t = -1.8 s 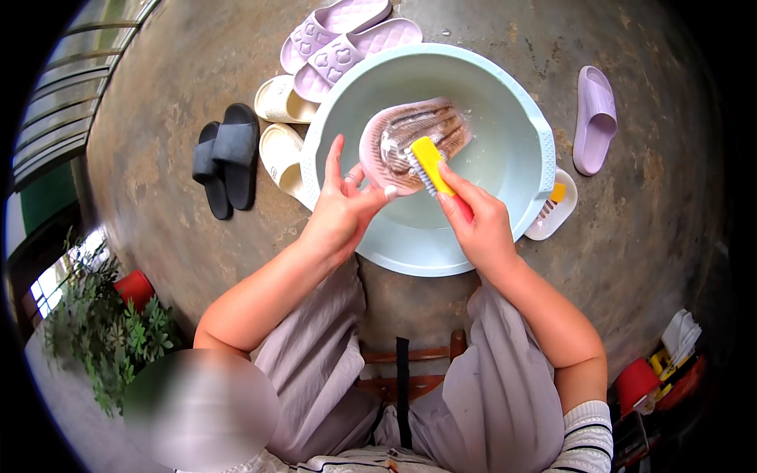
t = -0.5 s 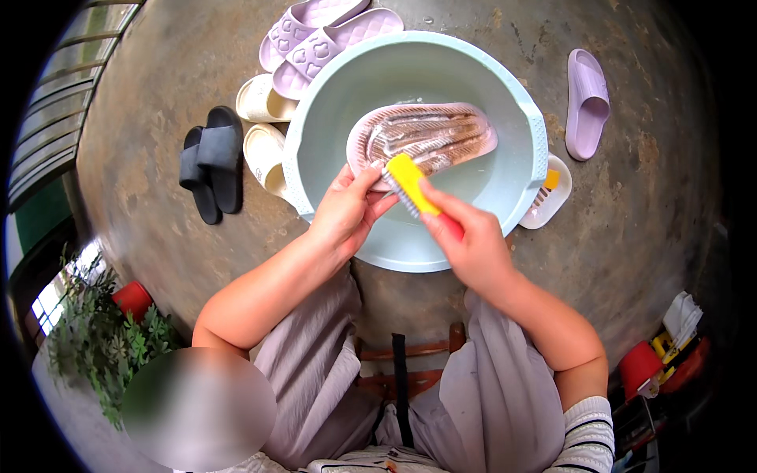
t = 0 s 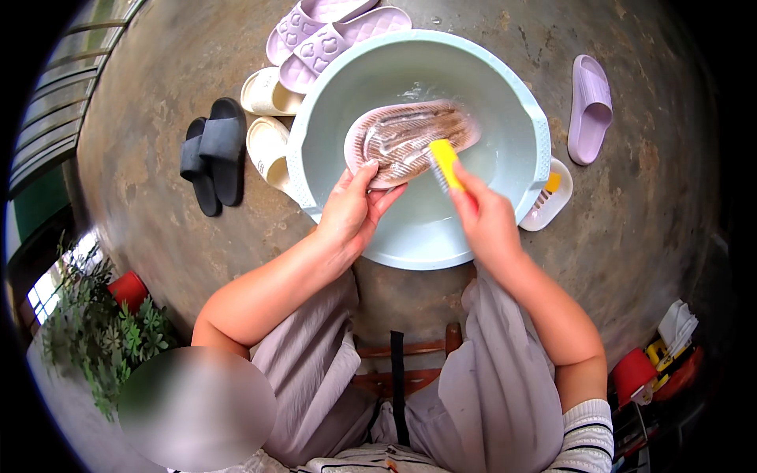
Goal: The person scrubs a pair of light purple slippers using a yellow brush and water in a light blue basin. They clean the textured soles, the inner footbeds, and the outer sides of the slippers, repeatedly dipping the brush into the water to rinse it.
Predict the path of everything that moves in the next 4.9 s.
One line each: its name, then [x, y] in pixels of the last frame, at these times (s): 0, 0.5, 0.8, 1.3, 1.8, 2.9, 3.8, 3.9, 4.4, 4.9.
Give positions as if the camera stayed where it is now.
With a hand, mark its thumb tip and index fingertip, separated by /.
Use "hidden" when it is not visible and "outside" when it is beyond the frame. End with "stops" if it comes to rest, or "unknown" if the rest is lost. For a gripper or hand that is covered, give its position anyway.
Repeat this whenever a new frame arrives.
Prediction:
light purple slipper: [409, 140] [403, 135] [400, 133] [402, 135] [416, 137] [405, 157] [413, 162] [413, 166] [408, 173] [424, 197]
yellow scrub brush with red handle: [451, 171] [445, 158] [452, 155] [423, 157] [434, 140] [426, 179] [411, 155] [430, 138] [432, 157] [431, 192]
left hand: [371, 162]/[381, 155] [365, 159]/[373, 152] [364, 155]/[371, 149] [384, 158]/[385, 147] [402, 180]/[393, 142] [389, 179]/[376, 144] [403, 169]/[391, 137] [404, 170]/[391, 144] [397, 184]/[382, 144] [414, 200]/[410, 166]
right hand: [442, 201]/[444, 172] [440, 186]/[442, 159] [449, 177]/[453, 156] [426, 184]/[427, 153] [429, 183]/[426, 149] [431, 199]/[431, 173] [430, 164]/[428, 138] [428, 159]/[427, 135] [438, 177]/[438, 154] [435, 208]/[434, 185]

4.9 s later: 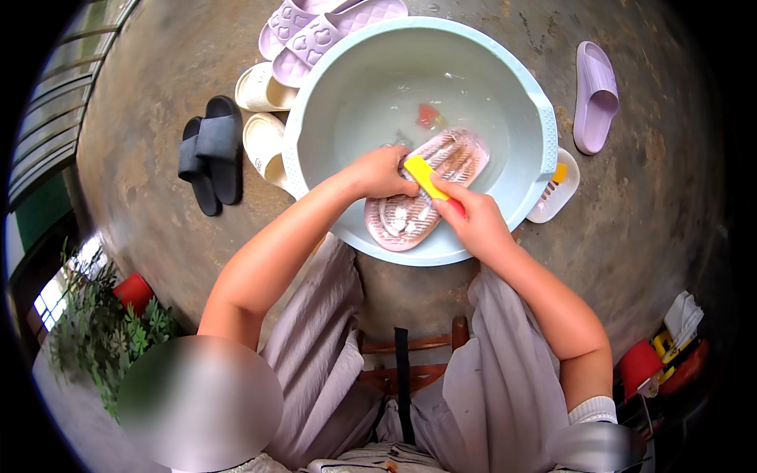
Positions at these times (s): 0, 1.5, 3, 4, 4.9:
light purple slipper: [426, 189] [402, 155] [390, 115] [379, 137] [412, 157]
yellow scrub brush with red handle: [432, 184] [439, 99] [460, 115] [486, 80] [431, 129]
left hand: [415, 193]/[410, 157] [376, 103]/[399, 94] [387, 116]/[385, 96] [274, 101]/[316, 82] [393, 150]/[392, 121]
right hand: [437, 201]/[435, 177] [438, 142]/[439, 99] [457, 152]/[466, 103] [467, 143]/[483, 75] [451, 153]/[452, 111]

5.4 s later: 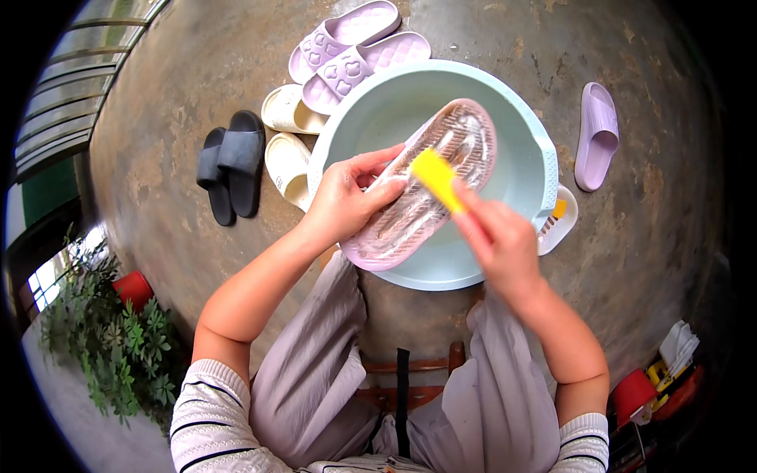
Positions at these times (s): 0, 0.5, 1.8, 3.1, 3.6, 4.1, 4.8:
light purple slipper: [420, 186] [430, 196] [421, 151] [394, 129] [432, 141] [453, 178] [409, 121]
yellow scrub brush with red handle: [446, 190] [445, 165] [442, 173] [438, 217] [452, 157] [450, 154] [446, 150]
left hand: [403, 183]/[402, 151] [402, 178]/[409, 161] [438, 215]/[400, 131] [386, 188]/[421, 141] [426, 201]/[447, 167] [436, 236]/[461, 203] [416, 173]/[424, 126]
right hand: [465, 209]/[464, 173] [470, 181]/[470, 148] [451, 201]/[468, 146] [458, 247]/[458, 210] [455, 196]/[458, 154] [460, 194]/[461, 162] [457, 205]/[458, 159]

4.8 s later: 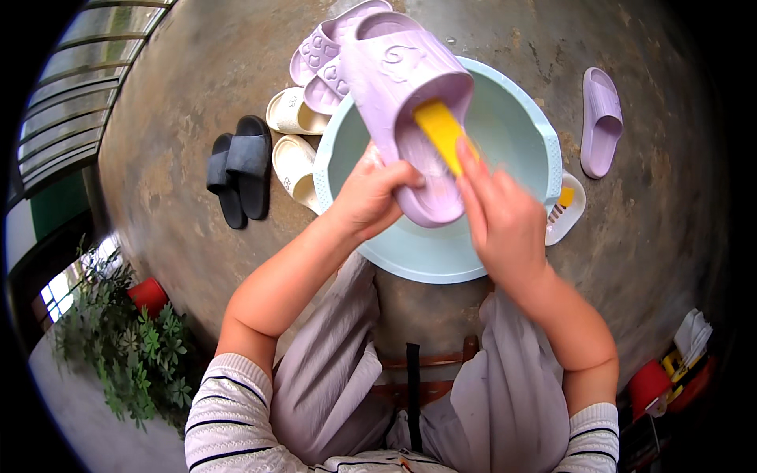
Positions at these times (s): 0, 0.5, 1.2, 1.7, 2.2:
light purple slipper: [409, 116] [405, 116] [438, 144] [411, 147] [446, 189]
yellow scrub brush with red handle: [447, 142] [445, 166] [457, 173] [464, 177] [429, 164]
left hand: [418, 166]/[425, 120] [370, 102]/[435, 105] [441, 180]/[449, 155] [363, 127]/[359, 98] [390, 148]/[397, 125]
right hand: [461, 196]/[459, 150] [461, 210]/[455, 168] [470, 154]/[471, 122] [485, 200]/[470, 160] [479, 200]/[469, 181]

